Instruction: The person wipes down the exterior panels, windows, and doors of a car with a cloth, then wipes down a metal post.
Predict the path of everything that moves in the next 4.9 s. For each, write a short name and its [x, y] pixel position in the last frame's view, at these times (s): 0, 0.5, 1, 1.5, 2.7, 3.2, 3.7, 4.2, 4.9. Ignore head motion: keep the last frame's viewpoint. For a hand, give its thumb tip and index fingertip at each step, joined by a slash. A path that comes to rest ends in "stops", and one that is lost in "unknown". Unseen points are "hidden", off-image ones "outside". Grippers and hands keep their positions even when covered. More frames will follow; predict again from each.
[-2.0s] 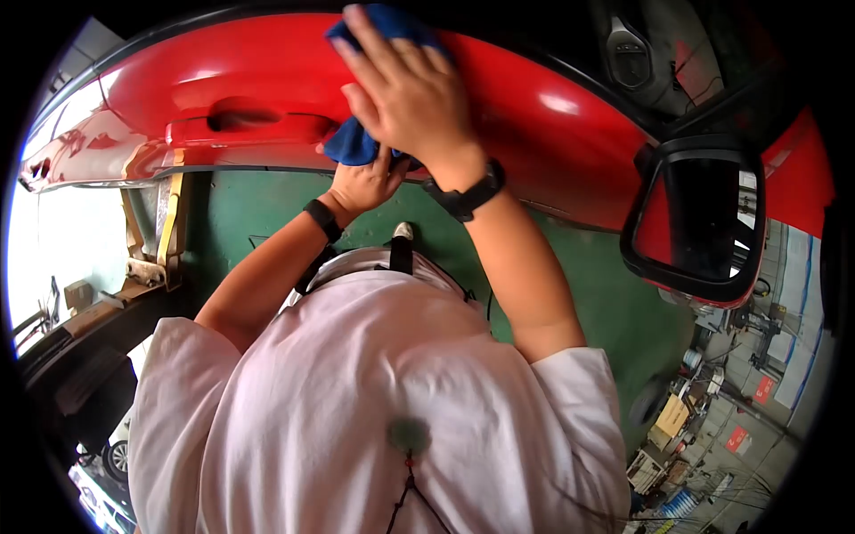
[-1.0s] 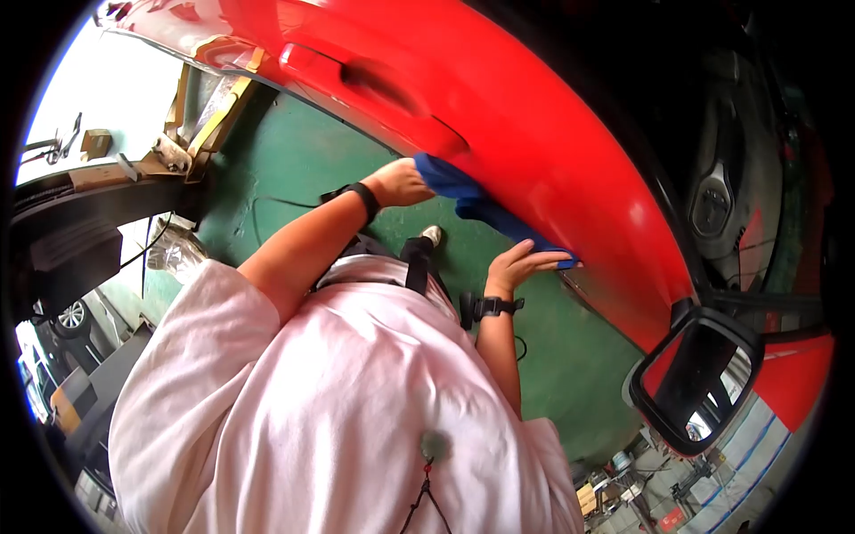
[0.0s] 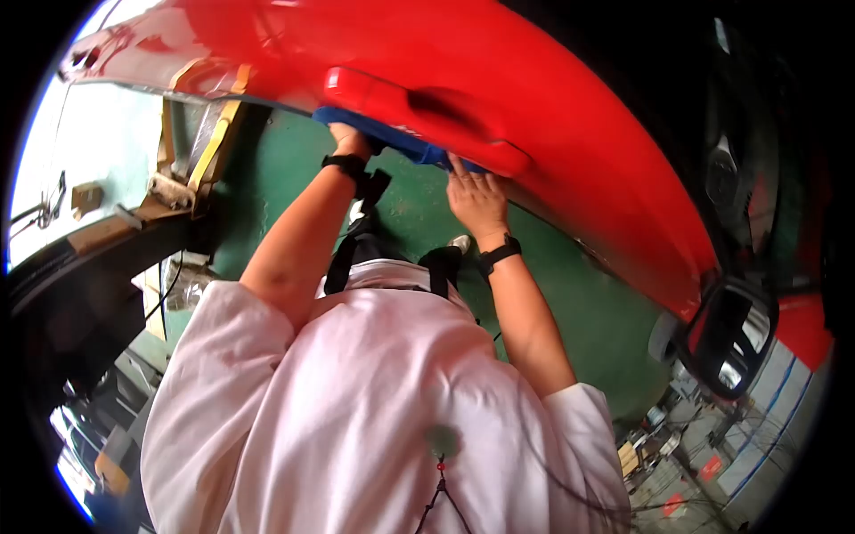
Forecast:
blue microfiber cloth: [398, 140] [521, 205] [635, 255] [578, 230] [391, 148] [429, 170] [547, 226] [469, 189] [344, 171]
left hand: [324, 101]/[339, 93] [462, 153]/[424, 140] [619, 272]/[649, 262] [548, 231]/[586, 232] [344, 107]/[367, 98] [377, 130]/[393, 127] [506, 192]/[519, 198] [428, 166]/[431, 165] [295, 175]/[299, 170]
right hand: [450, 177]/[452, 168] [564, 234]/[583, 222] [664, 284]/[666, 266] [612, 216]/[605, 196] [440, 147]/[427, 132] [490, 178]/[495, 171] [620, 240]/[614, 219] [558, 211]/[549, 199] [440, 151]/[433, 143]

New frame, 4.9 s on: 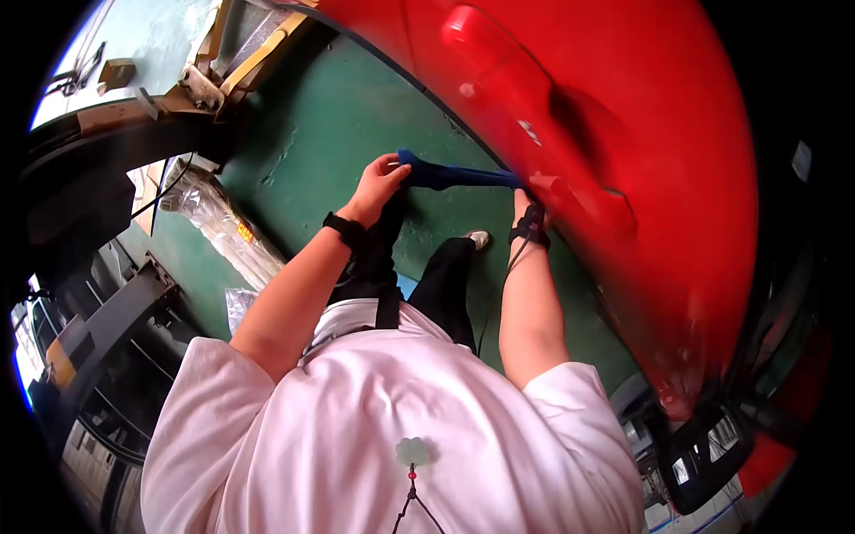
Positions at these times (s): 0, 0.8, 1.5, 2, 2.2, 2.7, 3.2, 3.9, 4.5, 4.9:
blue microfiber cloth: [454, 175] [282, 74] outside hidden hidden hidden hidden hidden hidden hidden
left hand: [409, 164]/[410, 156] [184, 63]/[179, 47] unknown
right hand: [552, 197]/[546, 183] [402, 56]/[382, 30] unknown

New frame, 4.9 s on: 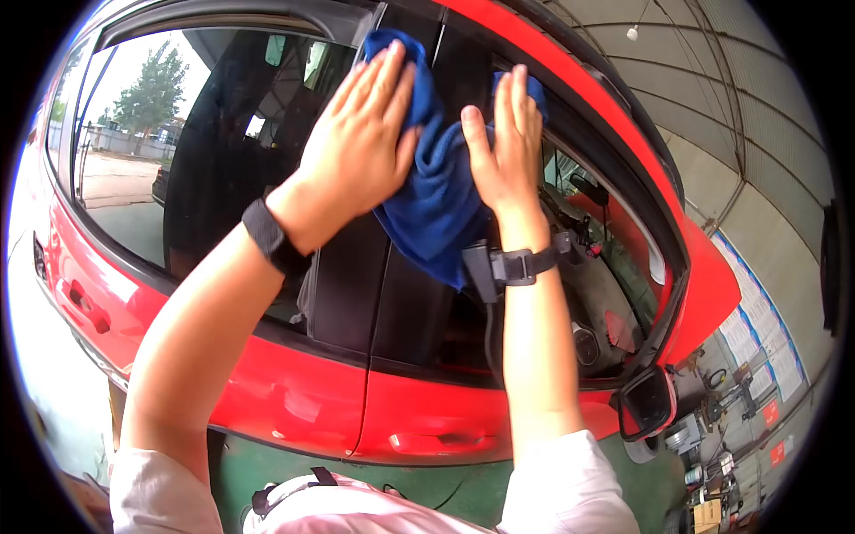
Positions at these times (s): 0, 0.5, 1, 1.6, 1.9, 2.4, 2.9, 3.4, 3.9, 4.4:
blue microfiber cloth: [436, 167] [419, 257] [388, 399] [209, 347] [141, 300] [205, 359] [418, 418] [447, 419] [281, 387] [133, 313]
left hand: [414, 127]/[409, 67] [409, 237]/[411, 173] [350, 408]/[341, 375] [171, 304]/[158, 264] [120, 267]/[120, 260] [180, 336]/[166, 310] [408, 420]/[393, 384] [432, 431]/[436, 393] [244, 358]/[210, 328] [101, 276]/[87, 255]
right hand: [459, 114]/[509, 77] [431, 230]/[480, 181] [442, 387]/[454, 366] [232, 368]/[236, 315] [155, 326]/[152, 285] [225, 383]/[217, 340] [439, 427]/[453, 391] [469, 430]/[492, 405] [313, 413]/[319, 373] [145, 334]/[138, 293]

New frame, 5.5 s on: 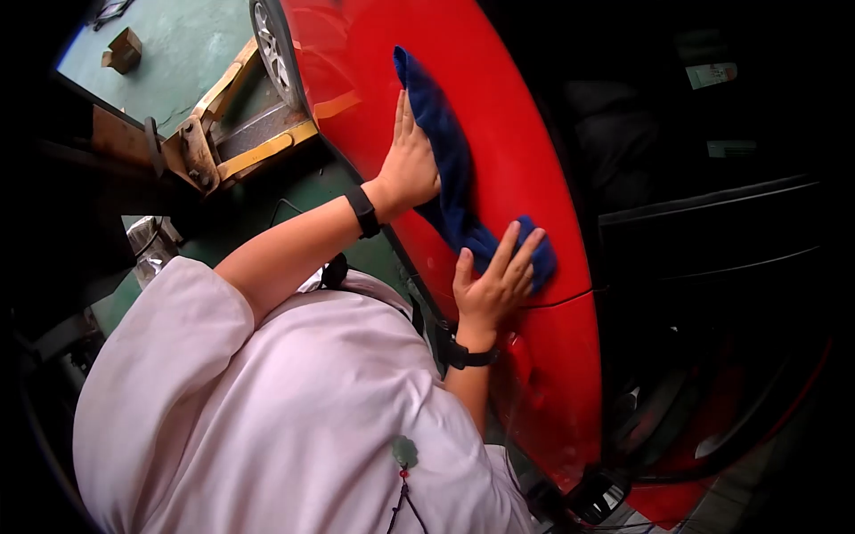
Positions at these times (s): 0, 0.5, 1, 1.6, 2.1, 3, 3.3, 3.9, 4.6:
blue microfiber cloth: [457, 194] [545, 329] [456, 257] [371, 72] [348, 66] [488, 318] [494, 338] [435, 272] [336, 68]
left hand: [454, 154]/[450, 101] [535, 330]/[555, 306] [444, 222]/[451, 181] [358, 28]/[327, 3] [347, 72]/[338, 32] [461, 329]/[494, 337] [482, 349]/[503, 346] [424, 256]/[420, 211] [328, 26]/outside
right hand: [466, 244]/[515, 223] [547, 365]/[578, 361] [485, 303]/[518, 288] [403, 66]/[426, 20] [355, 110]/[353, 67] [481, 349]/[492, 340] [496, 372]/[512, 369] [452, 319]/[453, 298] [360, 100]/[367, 65]

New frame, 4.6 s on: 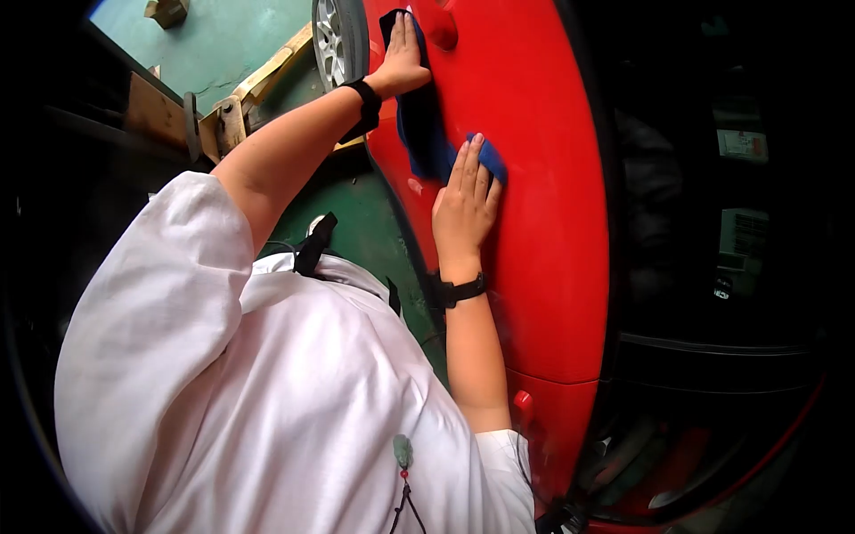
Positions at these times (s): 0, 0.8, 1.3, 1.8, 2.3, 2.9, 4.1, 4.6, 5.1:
blue microfiber cloth: [430, 127] [450, 216] [481, 323] [485, 345] [468, 305] [458, 296] [476, 330] [516, 336] [594, 291]
left hand: [423, 67]/[403, 15] [418, 175]/[390, 154] [447, 299]/[431, 276] [457, 342]/[463, 330] [437, 235]/[443, 226] [430, 209]/[421, 183] [441, 311]/[461, 315] [489, 264]/[472, 221] [551, 259]/[587, 206]
right hand: [454, 179]/[470, 146] [480, 235]/[485, 204] [501, 347]/[503, 320] [485, 351]/[485, 324] [491, 338]/[497, 312] [480, 333]/[496, 312] [489, 338]/[487, 308] [573, 361]/[615, 347] [648, 311]/[703, 309]

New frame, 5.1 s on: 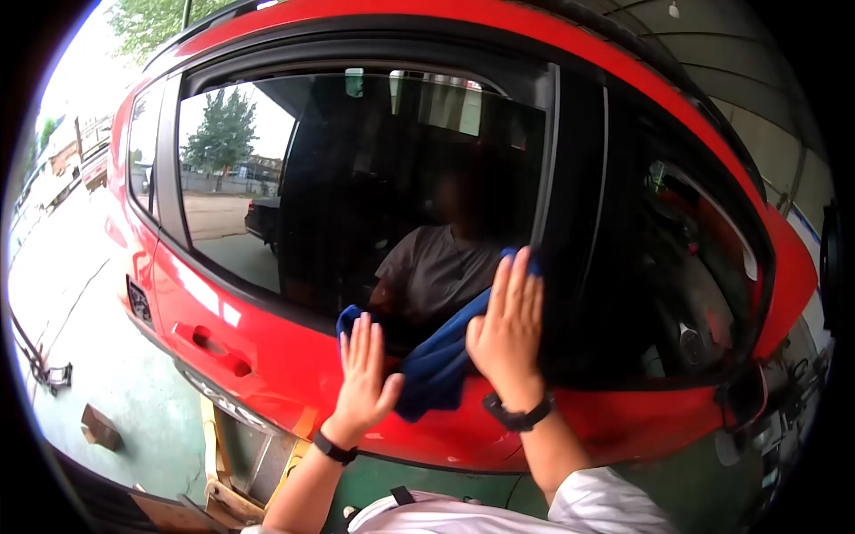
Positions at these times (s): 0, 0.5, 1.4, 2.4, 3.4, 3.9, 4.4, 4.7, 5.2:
blue microfiber cloth: [434, 358] [429, 290] [212, 241] [361, 244] [325, 299] [211, 282] [205, 293] [198, 300] [199, 322]
left hand: [396, 373]/[375, 325] [412, 367]/[408, 327] [251, 302]/[228, 275] [345, 301]/[312, 264] [318, 311]/[283, 280] [222, 312]/[199, 300] [222, 327]/[200, 316] [216, 337]/[195, 315] [206, 350]/[197, 317]
right hand: [488, 313]/[508, 257] [432, 111]/[479, 63] [145, 144]/[162, 99] [447, 134]/[477, 83] [351, 258]/[366, 206] [179, 222]/[177, 179] [169, 230]/[162, 187] [163, 245]/[158, 201] [193, 286]/[180, 252]

